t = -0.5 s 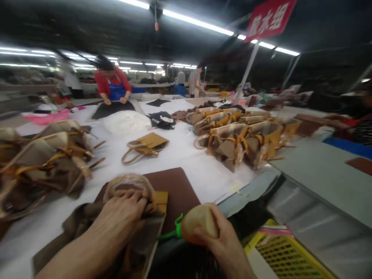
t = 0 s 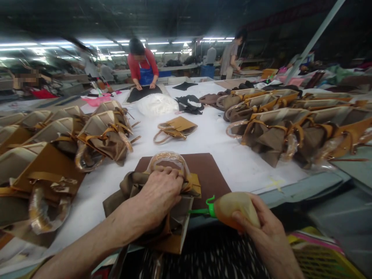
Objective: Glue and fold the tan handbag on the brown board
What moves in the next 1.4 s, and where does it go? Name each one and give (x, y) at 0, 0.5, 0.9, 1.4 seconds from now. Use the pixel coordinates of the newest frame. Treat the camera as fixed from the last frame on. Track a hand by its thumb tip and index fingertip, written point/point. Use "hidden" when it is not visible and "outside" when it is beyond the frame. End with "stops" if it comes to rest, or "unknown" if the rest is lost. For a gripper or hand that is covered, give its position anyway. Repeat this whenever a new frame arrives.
glue bottle with green nozzle: (234, 210) (235, 235) (234, 228) (232, 231)
right hand: (233, 209)/(235, 199) (235, 229)/(234, 218) (234, 223)/(231, 220) (234, 222)/(229, 223)

